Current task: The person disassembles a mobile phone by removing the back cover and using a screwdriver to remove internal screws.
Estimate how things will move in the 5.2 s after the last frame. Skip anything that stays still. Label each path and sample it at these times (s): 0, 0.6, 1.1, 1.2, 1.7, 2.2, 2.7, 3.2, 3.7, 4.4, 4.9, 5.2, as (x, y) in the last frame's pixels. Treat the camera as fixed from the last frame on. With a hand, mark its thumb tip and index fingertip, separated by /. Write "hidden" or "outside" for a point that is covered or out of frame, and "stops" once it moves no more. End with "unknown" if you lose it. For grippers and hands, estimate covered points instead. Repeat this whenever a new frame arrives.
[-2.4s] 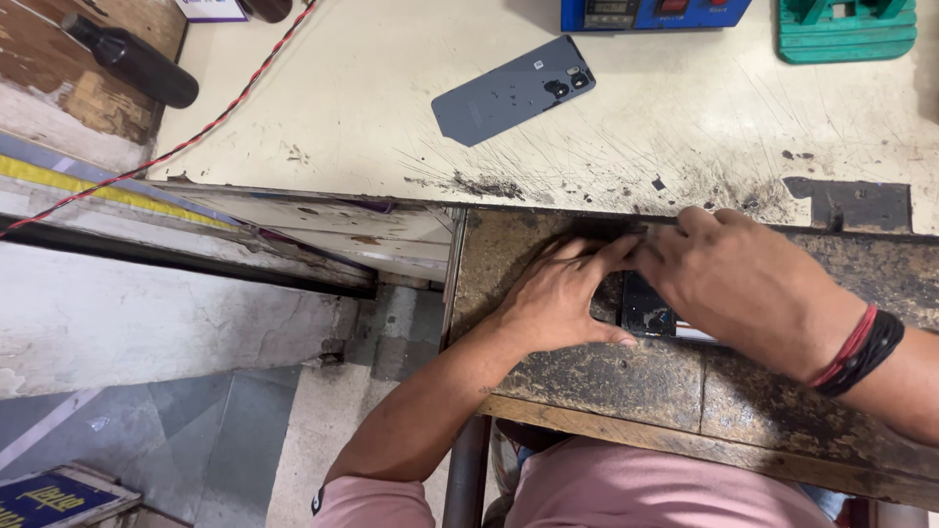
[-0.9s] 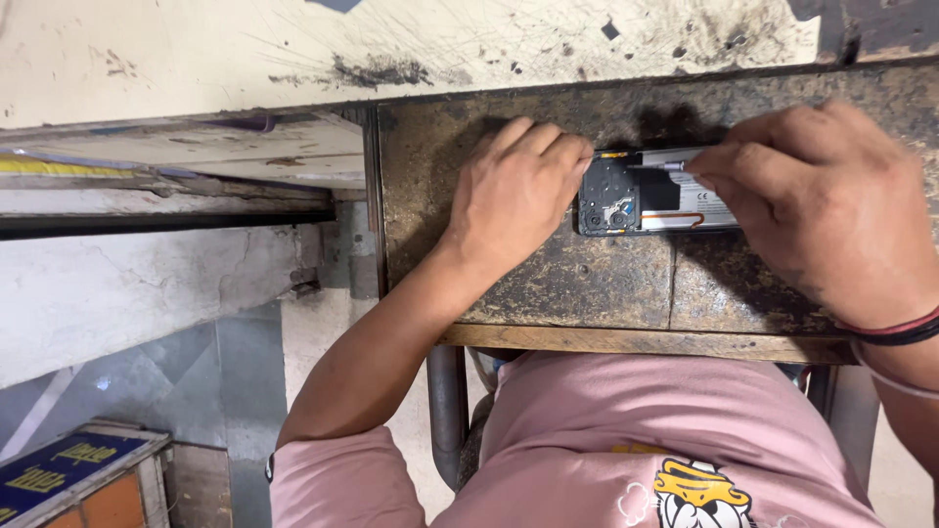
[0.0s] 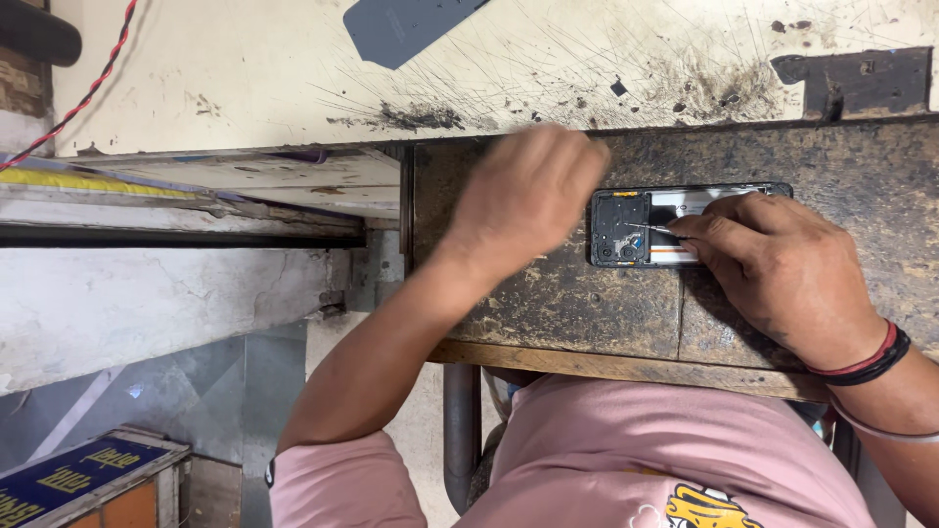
thin silver precision screwdriver: (668, 229) (667, 232) (694, 212) (696, 204) (689, 202) (699, 209) (694, 221) (651, 245) hidden hidden hidden hidden
left hand: (589, 158)/(583, 141) outside/(376, 6) (593, 212)/(590, 150) (619, 258)/(615, 159) (612, 271)/(616, 169) (607, 272)/(610, 166) (610, 274)/(614, 160) (608, 281)/(617, 173) stops
right hand: (702, 247)/(688, 228) (699, 250)/(683, 229) (704, 225)/(696, 207) (708, 213)/(698, 199) (710, 211)/(701, 192) (701, 232)/(708, 194) (724, 241)/(724, 219) (699, 258)/(667, 238) (676, 242)/(648, 221) (653, 243)/(642, 222) (669, 235)/(636, 209) (664, 239)/(653, 215)

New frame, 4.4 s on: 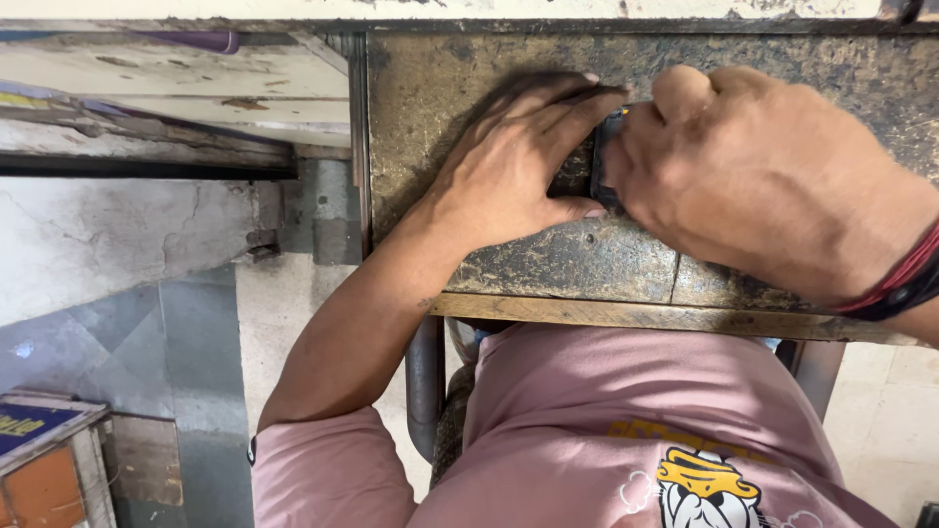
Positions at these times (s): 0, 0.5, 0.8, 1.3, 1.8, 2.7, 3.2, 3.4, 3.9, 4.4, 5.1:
thin silver precision screwdriver: hidden hidden hidden hidden (667, 154) (685, 161) (686, 162) (685, 164) (686, 167) (690, 168) (672, 170)
left hand: (592, 219)/(608, 94) (596, 217)/(612, 91) (596, 221)/(610, 95) (599, 227)/(610, 97) (600, 171)/(593, 154) (601, 176)/(594, 158) (609, 168)/(595, 149) (584, 97)/(570, 103) outside outside (603, 223)/(614, 101)
right hand: (660, 179)/(649, 154) (681, 168)/(643, 137) (673, 173)/(661, 144) (690, 179)/(673, 160) (747, 177)/(690, 149) (700, 183)/(702, 154) (699, 185)/(701, 152) (700, 188)/(702, 152) (700, 190)/(701, 160) (709, 187)/(707, 165) (730, 186)/(696, 161)

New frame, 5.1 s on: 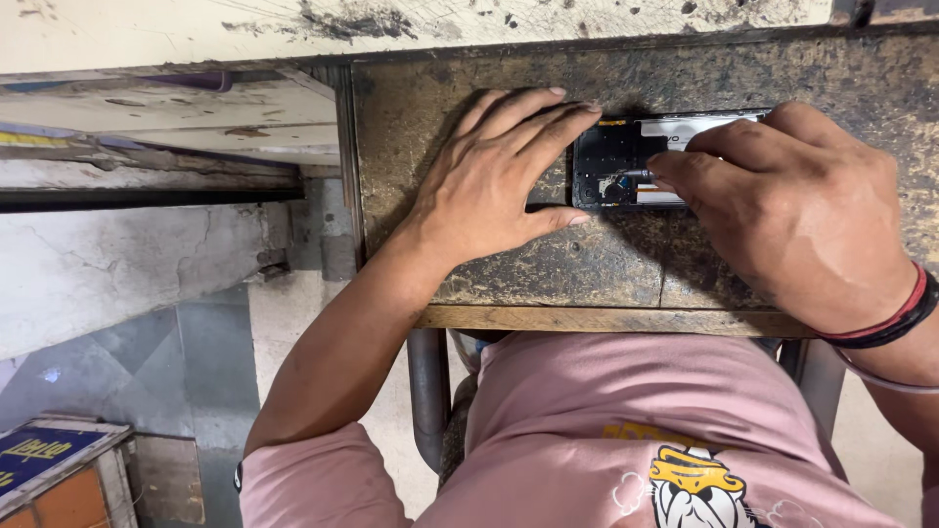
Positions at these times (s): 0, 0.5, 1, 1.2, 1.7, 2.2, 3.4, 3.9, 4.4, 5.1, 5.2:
thin silver precision screwdriver: (643, 173) hidden hidden hidden hidden hidden (670, 157) (720, 148) (707, 147) (652, 183) (637, 185)
left hand: (585, 225)/(588, 107) (585, 226)/(588, 114) (581, 221)/(589, 123) stops
right hand: (700, 187)/(665, 164) (672, 195)/(646, 171) (639, 192)/(658, 183) (655, 187)/(636, 172) (668, 189)/(641, 160) (684, 191)/(672, 164) (710, 168)/(712, 161) (723, 161)/(732, 149) (714, 170)/(722, 162) (686, 186)/(670, 164) (687, 201)/(662, 173)

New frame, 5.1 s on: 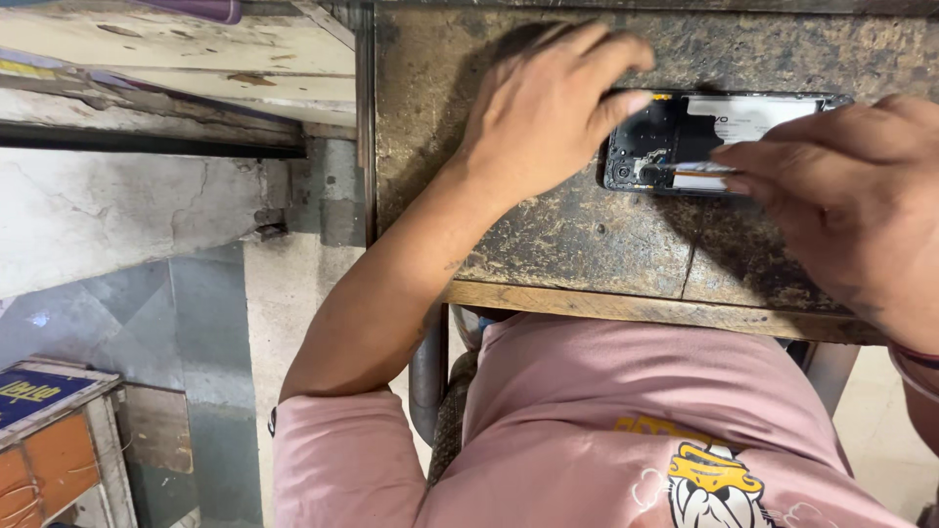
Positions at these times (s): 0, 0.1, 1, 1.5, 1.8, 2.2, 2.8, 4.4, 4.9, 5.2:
thin silver precision screwdriver: (707, 166) (691, 167) hidden hidden hidden hidden (770, 101) (775, 137) (701, 185) (760, 185)
left hand: (652, 90)/(635, 61) (652, 105)/(647, 68) (638, 108)/(648, 83) (635, 107)/(637, 93) (632, 112)/(635, 96) (631, 117)/(651, 91) (628, 155)/(639, 117) outside (639, 133)/(641, 82) (639, 134)/(646, 83)
right hand: (744, 172)/(732, 146) (745, 188)/(722, 154) (720, 145)/(722, 120) (718, 135)/(698, 105) (717, 164)/(693, 139) (735, 136)/(705, 99) (768, 142)/(704, 102) (786, 151)/(789, 124) (770, 199)/(732, 168) (743, 214)/(703, 177)

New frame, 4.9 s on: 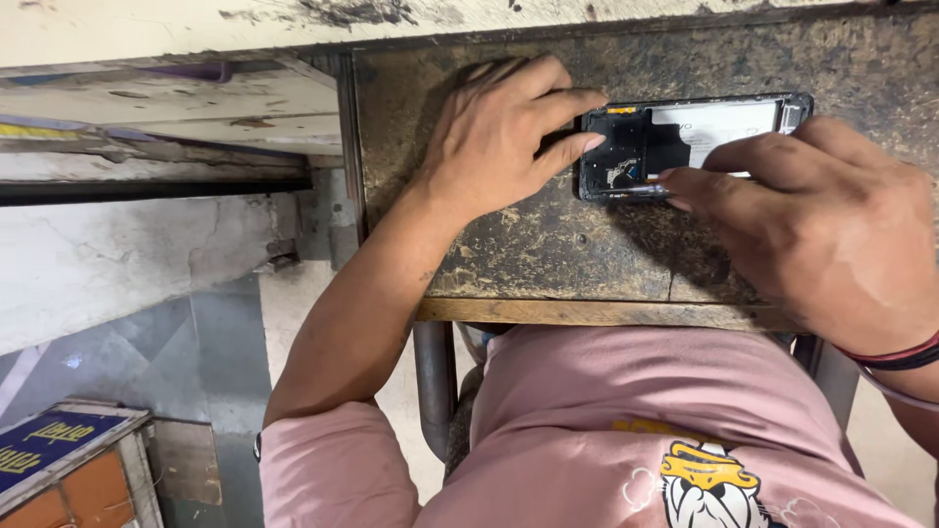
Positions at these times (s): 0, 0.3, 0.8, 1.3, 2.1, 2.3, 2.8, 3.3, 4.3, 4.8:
thin silver precision screwdriver: (653, 189) (706, 187) hidden hidden hidden hidden (659, 160) (682, 159) (695, 161) (695, 168)
left hand: (598, 144)/(596, 96) (598, 144)/(600, 97) (596, 142)/(596, 97) (595, 140)/(595, 96) (598, 142)/(594, 98) (594, 149)/(599, 104) (583, 206)/(585, 176) (570, 181)/(570, 185) unknown
right hand: (718, 198)/(678, 172) (695, 214)/(653, 182) (642, 221)/(634, 193) (672, 205)/(626, 175) (664, 215)/(634, 195) (680, 197)/(647, 175) (736, 184)/(681, 159) (715, 173)/(710, 156) (715, 171)/(711, 154) (728, 176)/(720, 153)

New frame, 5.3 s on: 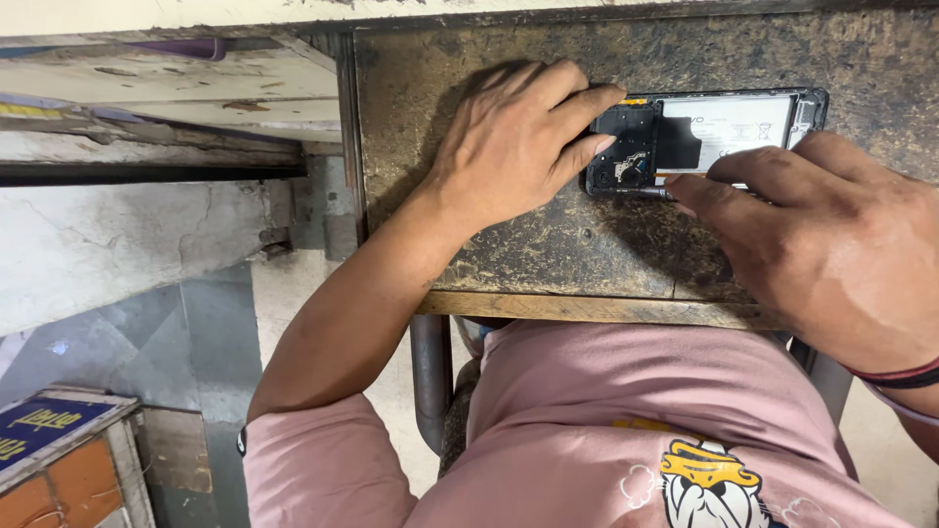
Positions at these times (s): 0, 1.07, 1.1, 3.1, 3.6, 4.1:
thin silver precision screwdriver: (656, 192) hidden hidden (756, 158) (696, 192) (680, 193)
right hand: (718, 217)/(681, 180) (688, 244)/(656, 218) (688, 235)/(652, 210) (780, 172)/(778, 161) (750, 214)/(731, 184) (747, 226)/(703, 182)

